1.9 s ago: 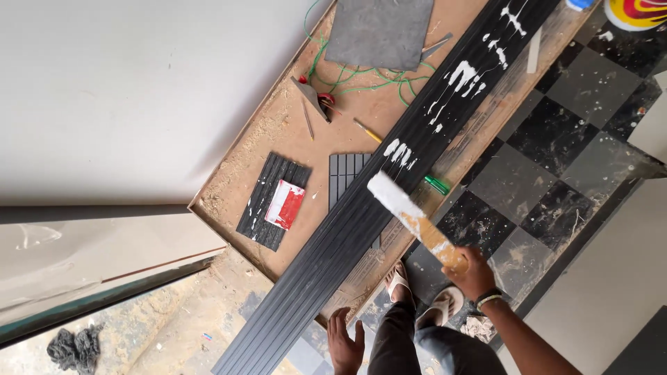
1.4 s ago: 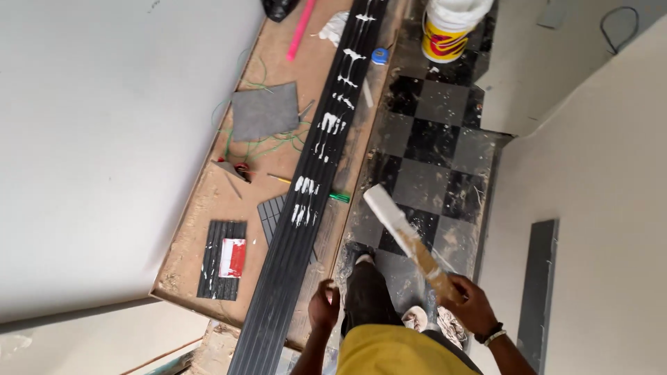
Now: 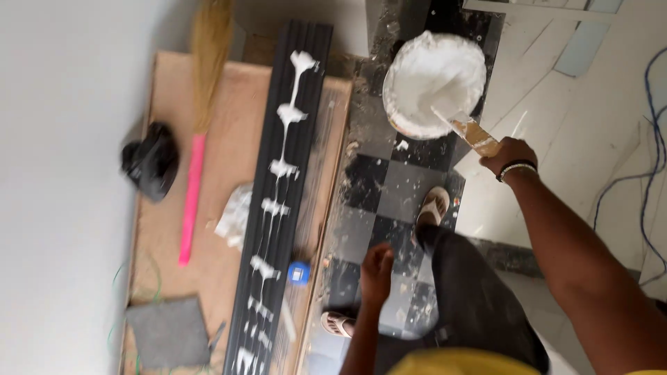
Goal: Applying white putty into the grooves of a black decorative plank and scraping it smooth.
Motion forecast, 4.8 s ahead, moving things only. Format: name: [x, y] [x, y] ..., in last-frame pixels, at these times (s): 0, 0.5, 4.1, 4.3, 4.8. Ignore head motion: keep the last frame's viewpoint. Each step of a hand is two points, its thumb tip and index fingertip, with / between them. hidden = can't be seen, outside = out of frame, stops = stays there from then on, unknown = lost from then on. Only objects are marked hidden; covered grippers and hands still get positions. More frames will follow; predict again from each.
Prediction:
putty-coated wooden stick: [469, 132] hidden [463, 2] [444, 159] outside
left hand: [390, 253]/[389, 248] [396, 257]/[394, 255] [358, 361]/[356, 359] outside outside
right hand: [479, 162]/[499, 150] [419, 90]/[424, 82] outside [426, 120]/[427, 136] outside

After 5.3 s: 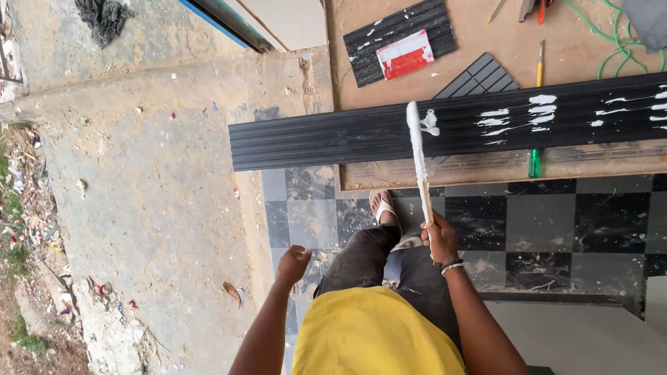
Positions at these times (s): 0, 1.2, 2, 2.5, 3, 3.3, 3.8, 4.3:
putty-coated wooden stick: [422, 177] [325, 171] [294, 170] [338, 159] [388, 141] [425, 133] [473, 153] [520, 143]
left hand: [310, 252]/[302, 249] [245, 199]/[244, 190] [205, 180]/[205, 173] [216, 178]/[215, 171] [263, 166]/[261, 159] [282, 169]/[280, 162] [320, 156]/[314, 151] [387, 149]/[379, 143]
right hand: [428, 223]/[424, 210] [317, 216]/[336, 202] [291, 218]/[308, 202] [321, 209]/[343, 195] [372, 190]/[397, 177] [410, 184]/[436, 170] [451, 202]/[479, 190] [507, 191]/[536, 177]

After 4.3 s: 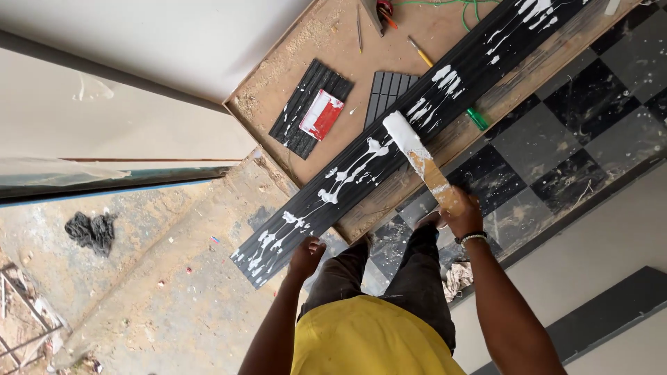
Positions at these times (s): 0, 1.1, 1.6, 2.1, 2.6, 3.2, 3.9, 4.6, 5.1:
putty-coated wooden stick: [422, 164] [552, 56] outside outside outside outside outside outside outside
left hand: [325, 245]/[318, 241] [388, 206]/[376, 206] [474, 116]/[457, 120] [567, 68]/[546, 73] [572, 36]/[549, 45] outside outside outside outside
right hand: [443, 208]/[455, 182] [555, 112]/[579, 86] [632, 38]/[659, 10] outside outside outside outside outside outside

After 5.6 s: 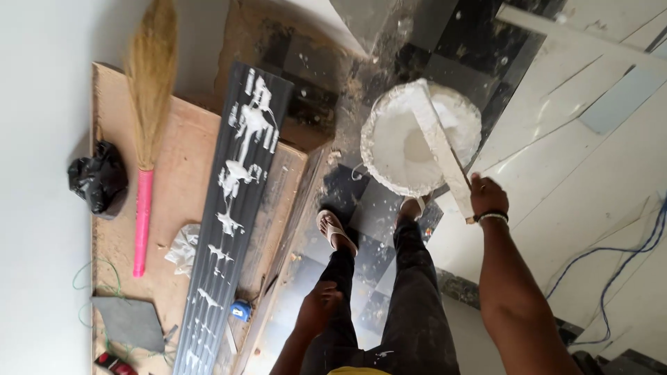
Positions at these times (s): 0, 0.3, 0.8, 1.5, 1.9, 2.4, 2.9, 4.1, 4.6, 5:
putty-coated wooden stick: [443, 151] [428, 142] [425, 143] [407, 157] [407, 157] hidden hidden hidden hidden hidden
left hand: [337, 294]/[331, 284] [361, 276]/[358, 269] [352, 298]/[347, 294] [337, 317]/[334, 307] outside outside outside outside outside outside
right hand: [475, 174]/[477, 188] [462, 177]/[468, 179] [493, 179]/[468, 192] [461, 237]/[475, 223] [432, 262]/[436, 257] [372, 303]/[381, 281] [310, 341]/[315, 325] outside outside outside

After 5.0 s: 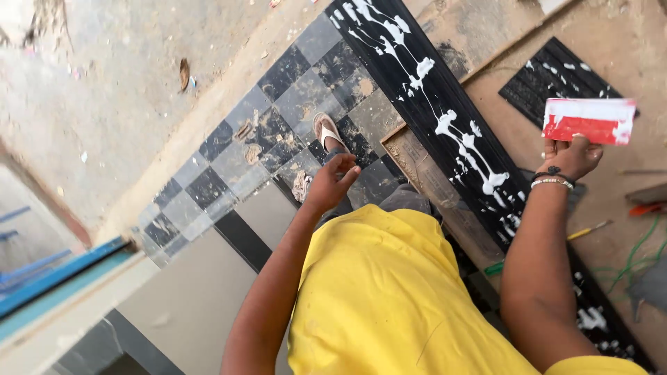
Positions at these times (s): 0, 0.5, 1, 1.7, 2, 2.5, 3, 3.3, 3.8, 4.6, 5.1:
red plastic scraper card: [589, 121] [525, 174] [424, 69] [433, 50] [379, 84] [375, 86] [398, 106] [418, 101] [416, 129] [513, 153] [459, 102]
left hand: [358, 173]/[353, 162] [372, 116]/[373, 121] [343, 67]/[376, 75] [379, 49]/[413, 58] [380, 56]/[410, 57] [375, 64]/[400, 68] [374, 46]/[409, 54] [378, 50]/[410, 59] [385, 55]/[414, 71] [391, 52]/[422, 73] [391, 53]/[420, 72]
right hand: [580, 140]/[588, 136] [534, 196]/[539, 183] [440, 83]/[437, 63] [432, 49]/[433, 22] [390, 72]/[391, 43] [391, 76]/[394, 49] [412, 95]/[415, 68] [420, 98]/[425, 71] [426, 122]/[431, 100] [492, 139]/[512, 119] [457, 109]/[468, 85]

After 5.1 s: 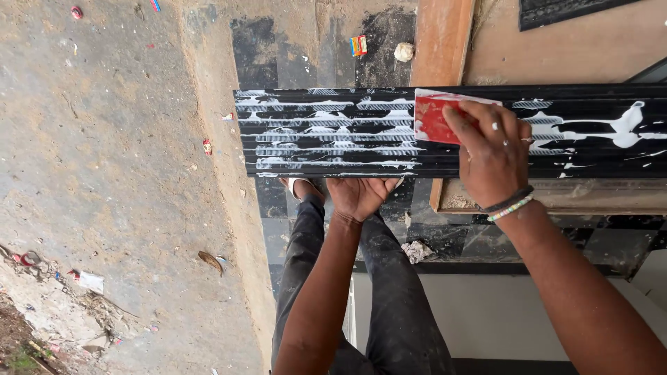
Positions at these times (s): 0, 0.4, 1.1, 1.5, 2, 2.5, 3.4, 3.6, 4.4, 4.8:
red plastic scraper card: [450, 117] [491, 138] [459, 213] [476, 208] [456, 161] [504, 165] [489, 182] [509, 133] [484, 197] [525, 91]
left hand: [324, 157]/[374, 137] [327, 156]/[372, 135] [341, 154]/[393, 138] [341, 158]/[391, 143] [345, 159]/[391, 146] [340, 158]/[386, 144] [283, 193]/[334, 162] [299, 201]/[342, 170] [377, 200]/[388, 172] [412, 175]/[394, 155]
right hand: [464, 147]/[448, 115] [499, 171]/[488, 142] [482, 224]/[463, 197] [496, 222]/[477, 196] [476, 173]/[458, 144] [524, 183]/[515, 152] [508, 192]/[492, 164] [523, 151]/[510, 125] [507, 207]/[487, 181] [549, 115]/[528, 84]

